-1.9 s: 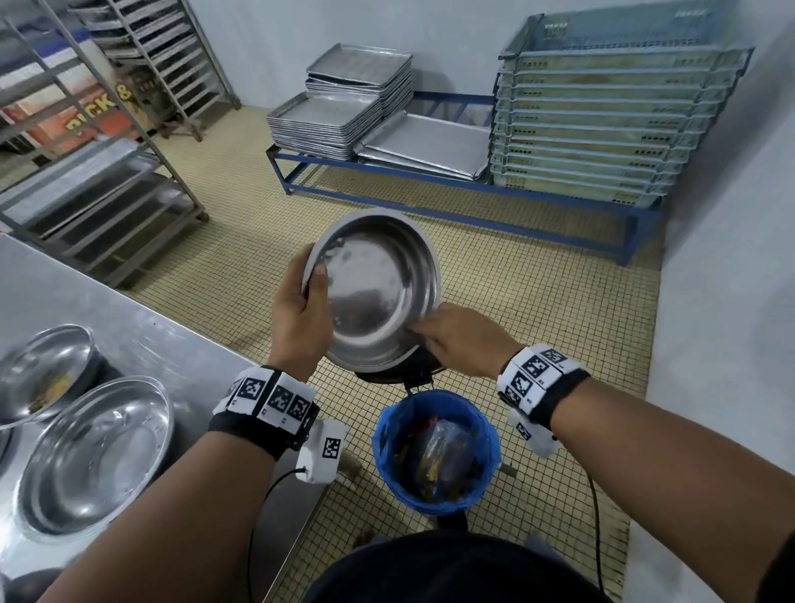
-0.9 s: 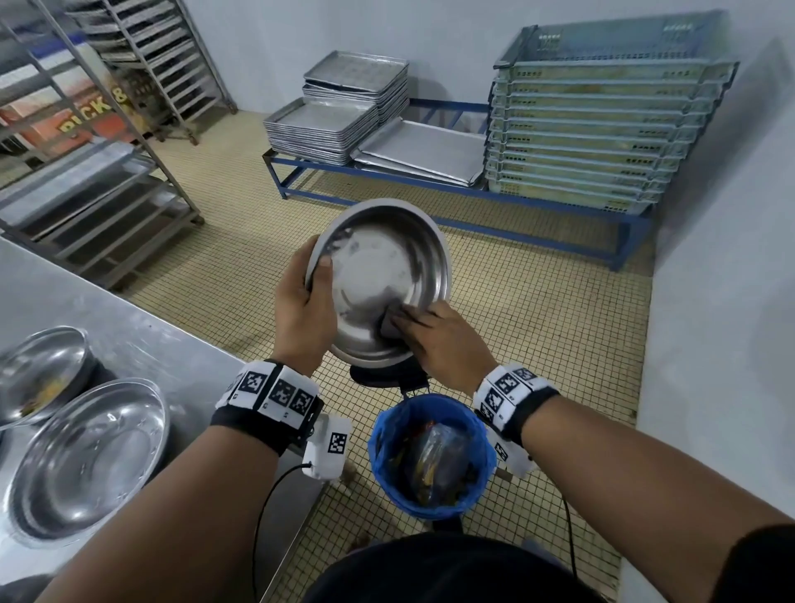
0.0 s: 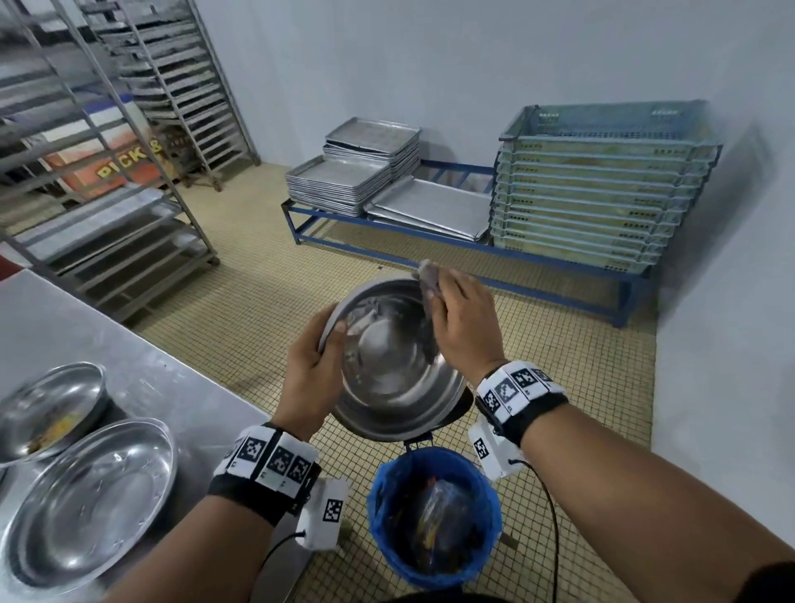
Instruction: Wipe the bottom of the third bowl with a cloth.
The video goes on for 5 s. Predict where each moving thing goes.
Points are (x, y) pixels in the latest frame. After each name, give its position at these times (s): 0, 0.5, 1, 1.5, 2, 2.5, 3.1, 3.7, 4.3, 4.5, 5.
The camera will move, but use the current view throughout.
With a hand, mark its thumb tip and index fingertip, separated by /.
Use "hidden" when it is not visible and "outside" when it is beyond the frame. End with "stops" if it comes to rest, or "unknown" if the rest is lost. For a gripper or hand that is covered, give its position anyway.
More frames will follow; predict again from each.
round stainless steel bowl: (395, 358) (400, 338) (410, 305) (403, 295) (408, 286) (411, 275) (411, 278) (412, 277) (415, 273) (397, 251) (407, 250)
small grey cloth: (429, 276) (429, 257) (448, 222) (447, 214) (440, 204) (463, 198) (438, 195) (426, 193) (444, 187) (473, 198) (477, 188)
left hand: (342, 320)/(352, 301) (349, 295)/(364, 278) (351, 264)/(357, 247) (355, 238)/(366, 219) (358, 230)/(368, 213) (351, 228)/(361, 212) (361, 221)/(370, 207) (368, 223)/(375, 207) (361, 219)/(370, 202) (336, 207)/(343, 193) (341, 213)/(348, 199)
right hand: (430, 293)/(434, 269) (421, 264)/(424, 240) (436, 223)/(438, 208) (452, 207)/(448, 201) (427, 208)/(430, 187) (449, 202)/(451, 190) (429, 197)/(429, 172) (417, 197)/(420, 175) (432, 190)/(437, 168) (459, 199)/(459, 191) (463, 189)/(466, 173)

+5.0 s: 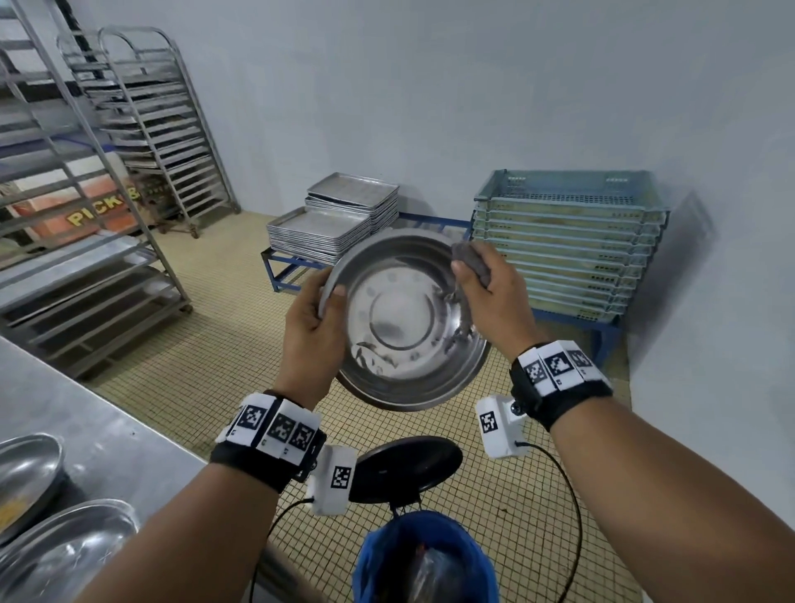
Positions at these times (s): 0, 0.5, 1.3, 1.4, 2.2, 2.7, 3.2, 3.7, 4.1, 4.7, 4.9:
round stainless steel bowl: (405, 320) (405, 333) (409, 339) (406, 341) (391, 308) (386, 303) (392, 313) (394, 318) (408, 325) (402, 321) (409, 347)
small grey cloth: (470, 261) (461, 262) (443, 261) (438, 262) (465, 259) (458, 249) (457, 252) (449, 251) (434, 246) (456, 255) (435, 263)
left hand: (341, 285)/(349, 272) (353, 273)/(358, 259) (359, 281)/(368, 265) (360, 280)/(373, 265) (329, 273)/(335, 257) (324, 262)/(332, 248) (328, 271)/(337, 262) (338, 267)/(348, 253) (351, 273)/(358, 262) (334, 280)/(341, 273) (362, 283)/(368, 268)
right hand: (457, 263)/(458, 247) (449, 266)/(449, 247) (435, 264)/(432, 244) (427, 265)/(424, 245) (453, 261)/(453, 251) (446, 253)/(451, 233) (444, 258)/(447, 238) (437, 258)/(438, 236) (423, 251)/(429, 229) (442, 259)/(443, 240) (423, 271)/(421, 249)

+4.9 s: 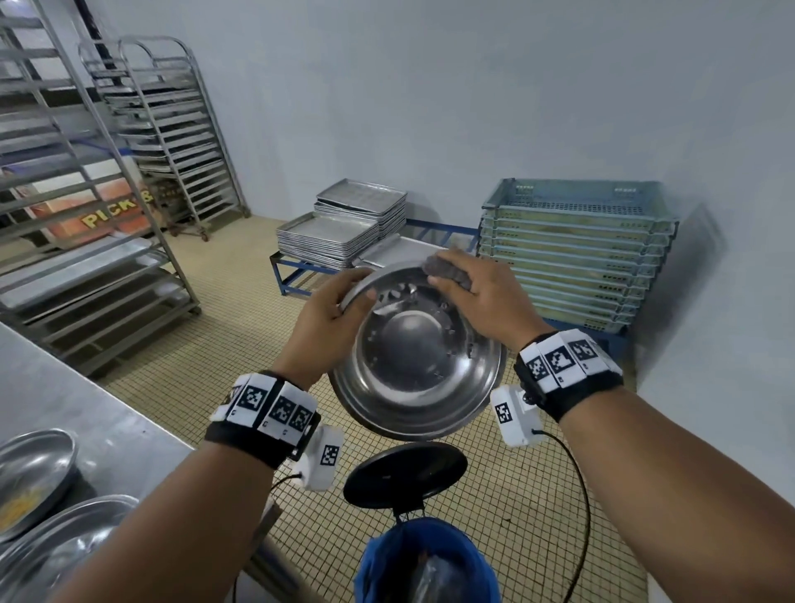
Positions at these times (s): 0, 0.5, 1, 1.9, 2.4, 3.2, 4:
round stainless steel bowl: (417, 352) (413, 333) (417, 334) (409, 313) (404, 310) (423, 319) (416, 308)
small grey cloth: (445, 270) (456, 260) (462, 263) (476, 261) (476, 264) (467, 248) (473, 243)
left hand: (373, 288)/(380, 273) (360, 278)/(366, 265) (368, 279)/(374, 268) (352, 273)/(358, 262) (346, 267)/(353, 254) (369, 271)/(372, 256) (357, 262)/(365, 251)
right hand: (433, 277)/(431, 256) (444, 265)/(444, 245) (449, 268)/(447, 246) (462, 264)/(462, 249) (462, 267)/(464, 256) (456, 251)/(456, 232) (458, 248)/(460, 229)

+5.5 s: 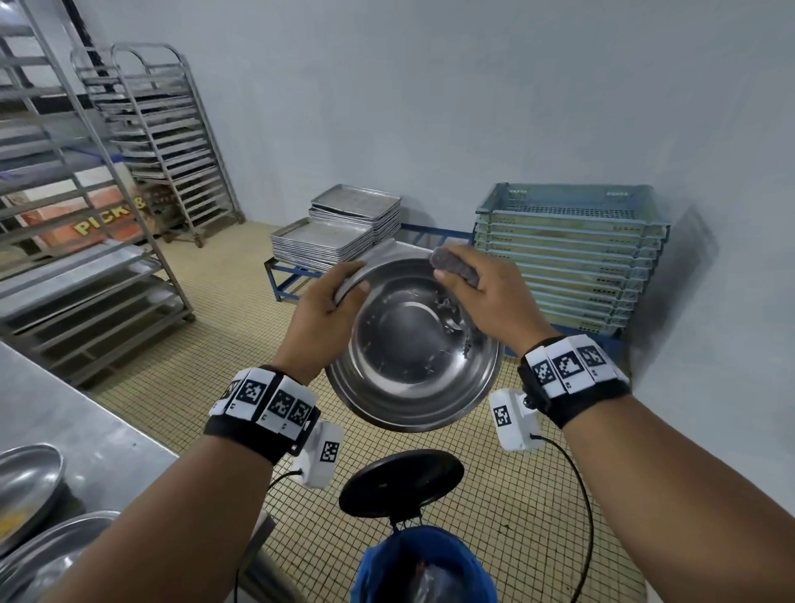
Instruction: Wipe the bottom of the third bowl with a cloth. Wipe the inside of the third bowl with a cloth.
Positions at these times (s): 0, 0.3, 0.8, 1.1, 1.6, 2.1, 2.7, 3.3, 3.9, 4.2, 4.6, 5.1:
round stainless steel bowl: (414, 341) (397, 309) (396, 301) (411, 311) (374, 324) (380, 417) (392, 428) (416, 432) (379, 450) (369, 450) (379, 476) (407, 472)
small grey cloth: (452, 265) (479, 271) (480, 266) (458, 275) (440, 354) (411, 395) (384, 412) (423, 422) (404, 425) (383, 468) (403, 436) (411, 450)
left hand: (366, 279)/(371, 265) (334, 270)/(340, 260) (331, 270)/(334, 256) (349, 258)/(367, 288) (340, 310)/(351, 313) (331, 374)/(350, 387) (344, 384)/(352, 392) (383, 400)/(367, 386) (361, 419)/(349, 398) (342, 417)/(339, 401) (363, 442)/(361, 419) (387, 436)/(379, 414)
right hand: (439, 269)/(438, 249) (460, 274)/(461, 265) (465, 266)/(466, 263) (452, 277)/(458, 255) (439, 334)/(436, 313) (409, 399)/(414, 369) (393, 432)/(386, 389) (436, 445)/(424, 401) (410, 434)/(417, 393) (382, 507)/(385, 452) (404, 452)/(413, 408) (422, 415)/(417, 382)

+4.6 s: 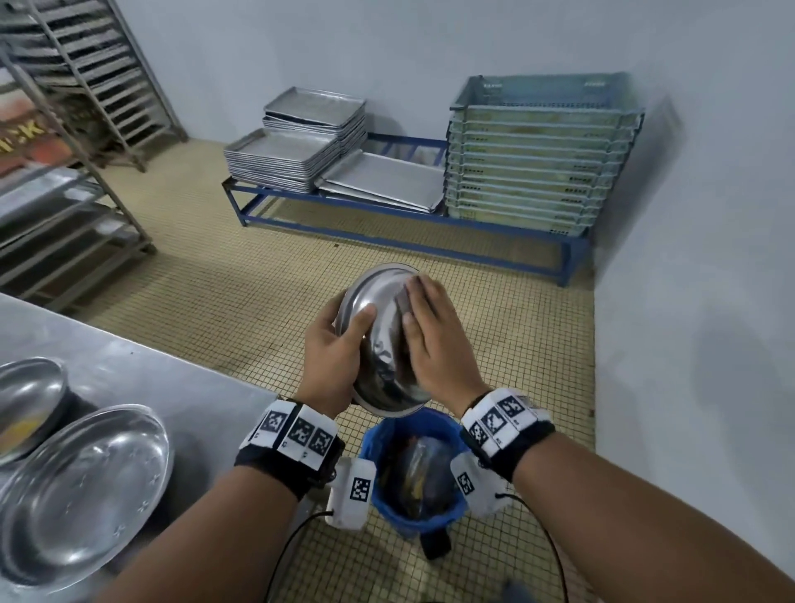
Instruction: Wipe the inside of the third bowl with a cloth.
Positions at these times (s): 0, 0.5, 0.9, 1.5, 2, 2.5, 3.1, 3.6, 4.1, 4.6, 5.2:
round stainless steel bowl: (386, 338) (412, 330) (405, 318) (391, 321) (400, 343) (392, 313) (405, 319) (403, 317) (397, 295) (409, 313) (396, 307)
small grey cloth: (405, 302) (414, 313) (422, 321) (438, 337) (413, 292) (413, 328) (400, 287) (414, 273) (446, 303) (409, 239) (440, 232)
left hand: (369, 309)/(363, 292) (391, 299)/(382, 283) (375, 286)/(358, 273) (353, 291)/(340, 278) (382, 311)/(364, 292) (356, 289)/(338, 275) (371, 292)/(350, 274) (382, 286)/(365, 262) (351, 267)/(335, 246) (382, 274)/(370, 244) (343, 259)/(341, 237)
right hand: (407, 315)/(412, 278) (423, 278)/(414, 255) (429, 342)/(426, 298) (442, 357)/(443, 314) (414, 311)/(402, 277) (415, 354)/(423, 304) (400, 309)/(399, 264) (417, 291)/(415, 250) (441, 325)/(454, 278) (431, 235)/(405, 219) (440, 225)/(424, 221)

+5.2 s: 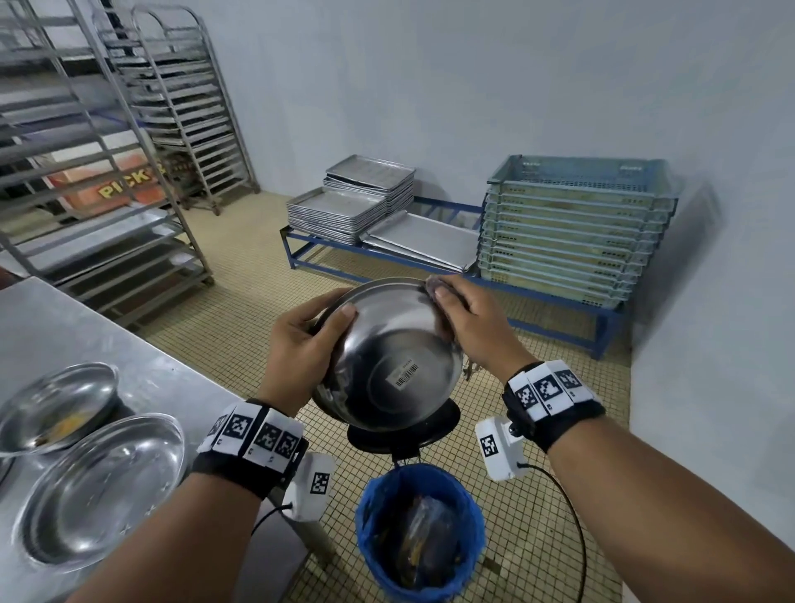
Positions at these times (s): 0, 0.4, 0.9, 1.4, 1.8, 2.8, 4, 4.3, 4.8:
round stainless steel bowl: (390, 354) (392, 354) (400, 358) (400, 342) (404, 349) (415, 339) (412, 333) (419, 333) (408, 337)
small grey cloth: (437, 293) (418, 281) (441, 291) (447, 291) (443, 295) (461, 287) (459, 289) (463, 280) (468, 307)
left hand: (348, 307)/(350, 289) (360, 305)/(357, 286) (356, 305)/(357, 290) (362, 283)/(365, 280) (369, 291)/(370, 286) (393, 303)/(382, 282) (401, 323)/(369, 278) (401, 336)/(379, 294) (398, 335)/(378, 289)
right hand: (437, 288)/(425, 283) (425, 278)/(412, 266) (429, 284)/(419, 279) (449, 268)/(431, 267) (433, 280)/(421, 268) (452, 266)/(441, 262) (450, 260)/(437, 256) (454, 259)/(442, 256) (457, 269)/(445, 265)

